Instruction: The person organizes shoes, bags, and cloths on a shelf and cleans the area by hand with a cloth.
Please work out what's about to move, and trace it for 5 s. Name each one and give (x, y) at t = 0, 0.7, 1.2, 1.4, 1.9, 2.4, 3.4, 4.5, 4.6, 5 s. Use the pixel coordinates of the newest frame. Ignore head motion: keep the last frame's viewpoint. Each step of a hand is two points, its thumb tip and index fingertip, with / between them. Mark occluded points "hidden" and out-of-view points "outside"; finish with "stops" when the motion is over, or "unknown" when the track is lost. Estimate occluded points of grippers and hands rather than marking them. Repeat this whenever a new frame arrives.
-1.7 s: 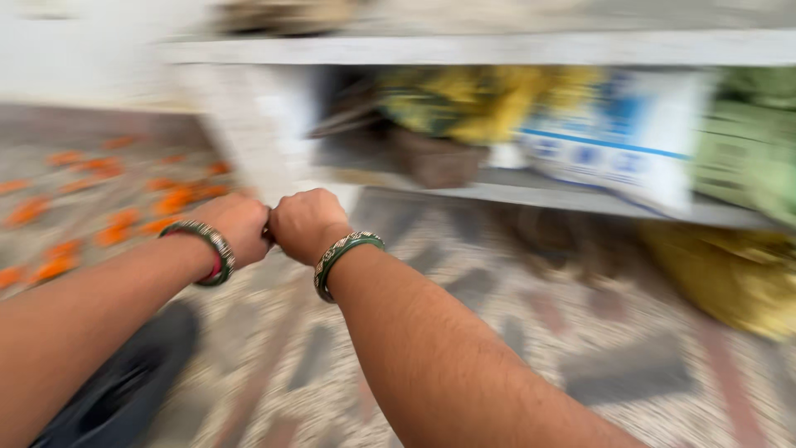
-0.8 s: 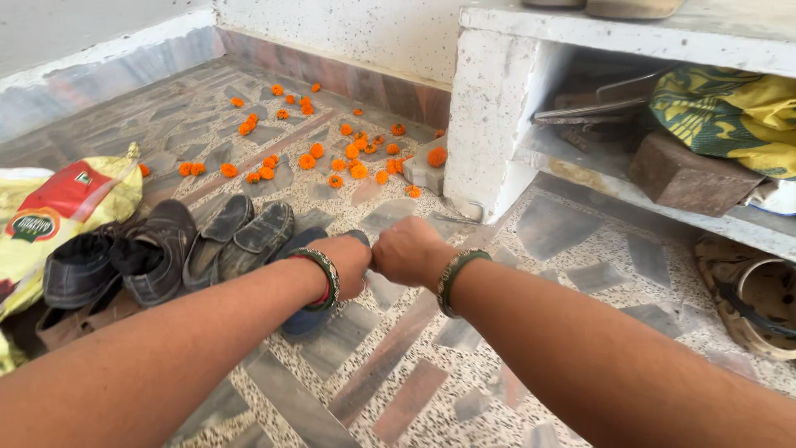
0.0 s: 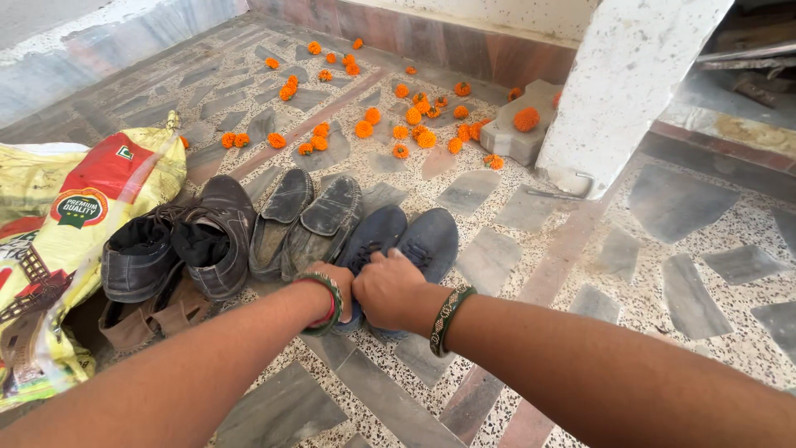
navy blue lace-up sneaker (left shoe): (364, 255) (401, 267) (475, 287) (462, 306) stops
navy blue lace-up sneaker (right shoe): (420, 259) (456, 251) (551, 281) (547, 323) stops
light grey cloth: hidden hidden hidden hidden hidden hidden hidden outside (700, 437) outside
left hand: (340, 312)/(339, 296) (443, 296)/(449, 298) (535, 336)/(523, 324) (613, 347)/(597, 332) outside unknown
right hand: (369, 306)/(376, 299) (492, 309)/(482, 305) (556, 346)/(561, 337) (648, 354)/(648, 352) outside unknown

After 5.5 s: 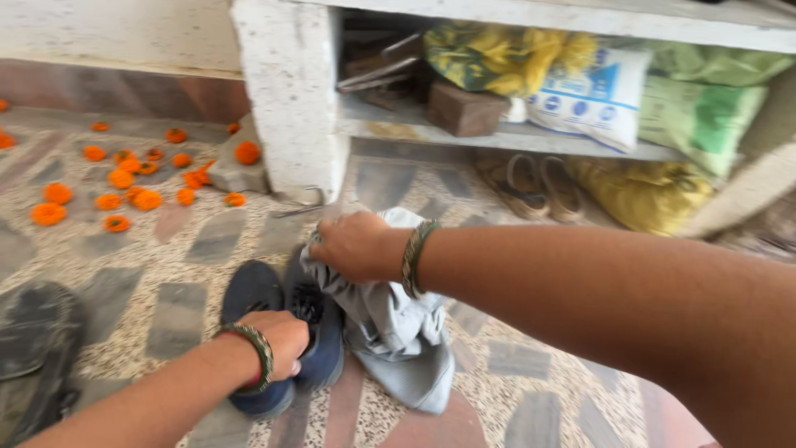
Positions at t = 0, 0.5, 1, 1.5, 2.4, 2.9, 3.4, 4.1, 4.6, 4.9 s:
navy blue lace-up sneaker (left shoe): (255, 326) (261, 286) (256, 295) (245, 301) (212, 318) (236, 328) (205, 343) (232, 332) (201, 342) (147, 379)
navy blue lace-up sneaker (right shoe): (315, 317) (290, 328) (290, 324) (275, 364) (251, 377) (264, 389) (254, 401) (262, 394) (260, 395) (253, 409)
light grey cloth: (392, 317) (370, 330) (386, 298) (369, 296) (328, 267) (359, 249) (333, 271) (346, 250) (321, 248) (267, 277)
left hand: (292, 372)/(282, 359) (256, 367)/(233, 369) (258, 377)/(246, 367) (238, 411)/(225, 381) (208, 362)/(218, 354) (205, 389)/(212, 386) (213, 390)/(217, 389) (210, 402)/(214, 400) (218, 403)/(214, 407) (211, 407)/(215, 403)
right hand: (345, 269)/(317, 257) (302, 346)/(270, 347) (323, 370)/(302, 371) (324, 369)/(298, 366) (261, 308)/(241, 294) (311, 293)/(285, 278) (297, 336)/(249, 332) (282, 281)/(262, 263) (252, 300)/(228, 278) (245, 351)/(197, 351)

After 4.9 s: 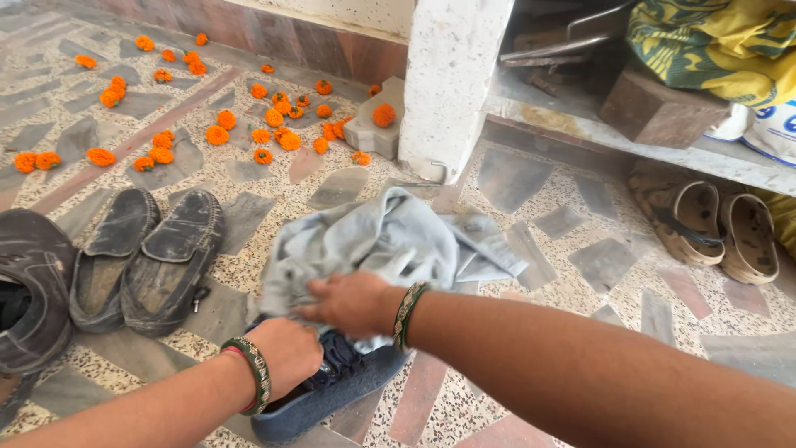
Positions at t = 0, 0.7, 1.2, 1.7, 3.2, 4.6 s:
navy blue lace-up sneaker (left shoe): (259, 326) (320, 290) (281, 266) (267, 231) (309, 250) (288, 226)
navy blue lace-up sneaker (right shoe): (330, 380) (331, 357) (290, 339) (256, 318) (271, 320) (267, 283)
light grey cloth: (373, 255) (444, 242) (402, 251) (394, 292) (425, 300) (415, 275)
left hand: (295, 364)/(299, 361) (300, 332)/(291, 332) (264, 321)/(260, 307) (246, 289)/(229, 277) (258, 249)/(260, 261) (275, 234)/(256, 237)
right hand: (335, 320)/(295, 307) (374, 271)/(358, 257) (406, 308)/(370, 305) (359, 330)/(317, 307) (393, 361)/(368, 348) (357, 181)/(335, 139)

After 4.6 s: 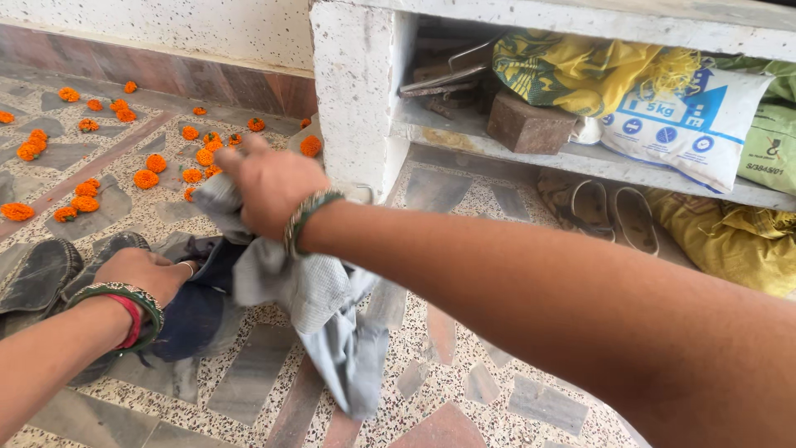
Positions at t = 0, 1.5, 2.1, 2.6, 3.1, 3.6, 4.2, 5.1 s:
navy blue lace-up sneaker (left shoe): (205, 259) hidden (155, 232) (158, 234) (153, 198) (271, 236) (421, 211) (496, 295)
navy blue lace-up sneaker (right shoe): (187, 317) (102, 329) (144, 303) (154, 307) (174, 263) (315, 239) (473, 225) (542, 293)
light grey cloth: (311, 286) (243, 302) (302, 315) (298, 277) (318, 370) (334, 352) (334, 352) hidden
left hand: (190, 268)/(173, 273) (101, 286)/(107, 277) (97, 274)/(105, 265) (107, 271)/(112, 264) (108, 236)/(103, 240) (283, 238)/(264, 245) (425, 221)/(411, 231) (520, 275)/(506, 276)
right hand: (249, 208)/(225, 173) (207, 298)/(152, 262) (251, 303)/(230, 261) (256, 214)/(213, 153) (234, 365)/(237, 306) (293, 298)/(300, 253) (446, 252)/(445, 227) (536, 320)/(519, 302)

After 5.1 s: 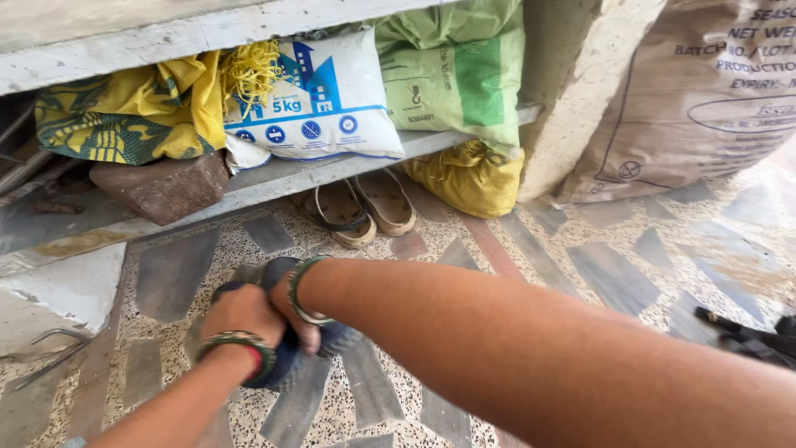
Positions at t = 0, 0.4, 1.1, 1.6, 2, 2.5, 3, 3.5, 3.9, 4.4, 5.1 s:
navy blue lace-up sneaker (left shoe): (255, 342) (288, 330) (295, 335) (277, 307) (276, 245) (356, 210) (362, 197) (344, 208) stops
navy blue lace-up sneaker (right shoe): (311, 305) (340, 303) (338, 306) (318, 275) (331, 224) (404, 190) (402, 191) (383, 197) (379, 193) (380, 189) (385, 183)
left hand: (271, 305)/(262, 311) (316, 313)/(308, 323) (316, 384)/(319, 397) (292, 353)/(304, 369) (283, 289)/(286, 302) (343, 230)/(347, 243) (354, 204)/(353, 221) (333, 205)/(329, 226) (340, 197)/(329, 222) (359, 185)/(330, 206) (318, 197)/(320, 214)
right hand: (309, 344)/(294, 326) (356, 339)/(337, 318) (364, 373)/(391, 351) (347, 288)/(348, 280) (360, 228)/(361, 224) (430, 191)/(431, 192) (423, 201)/(423, 198) (406, 191)/(404, 187) (406, 181)/(406, 180) (382, 190)/(404, 168) (382, 213)/(392, 189)

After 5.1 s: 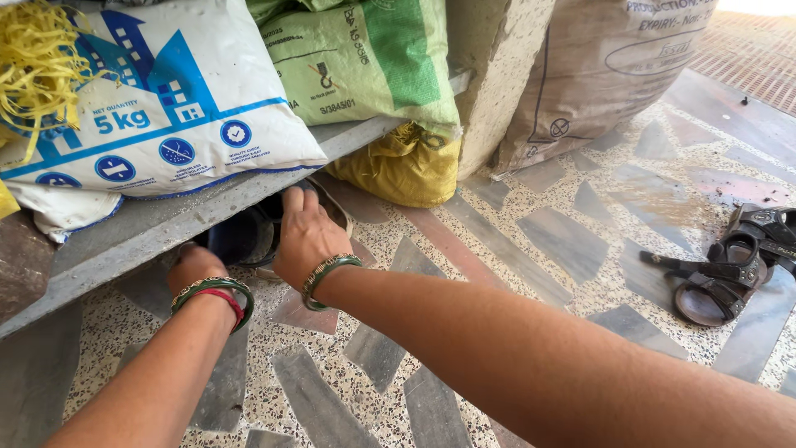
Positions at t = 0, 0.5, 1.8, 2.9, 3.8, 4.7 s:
navy blue lace-up sneaker (left shoe): (239, 236) (236, 237) (242, 245) (254, 230) (257, 224) (227, 268)
navy blue lace-up sneaker (right shoe): (284, 203) (289, 200) (294, 207) (298, 204) (311, 198) (311, 198)
beige clog with dark strap: (265, 255) (265, 255) (265, 255) (265, 255) (298, 226) (282, 275)
left hand: (194, 241)/(205, 261) (213, 240)/(202, 243) (201, 257)/(179, 233) (209, 209)/(203, 219) (250, 204)/(202, 203) (192, 287)/(183, 276)
right hand: (290, 245)/(294, 209) (312, 290)/(282, 232) (320, 223)/(321, 213) (320, 215)/(327, 192) (297, 303)/(265, 261) (327, 379)/(288, 339)

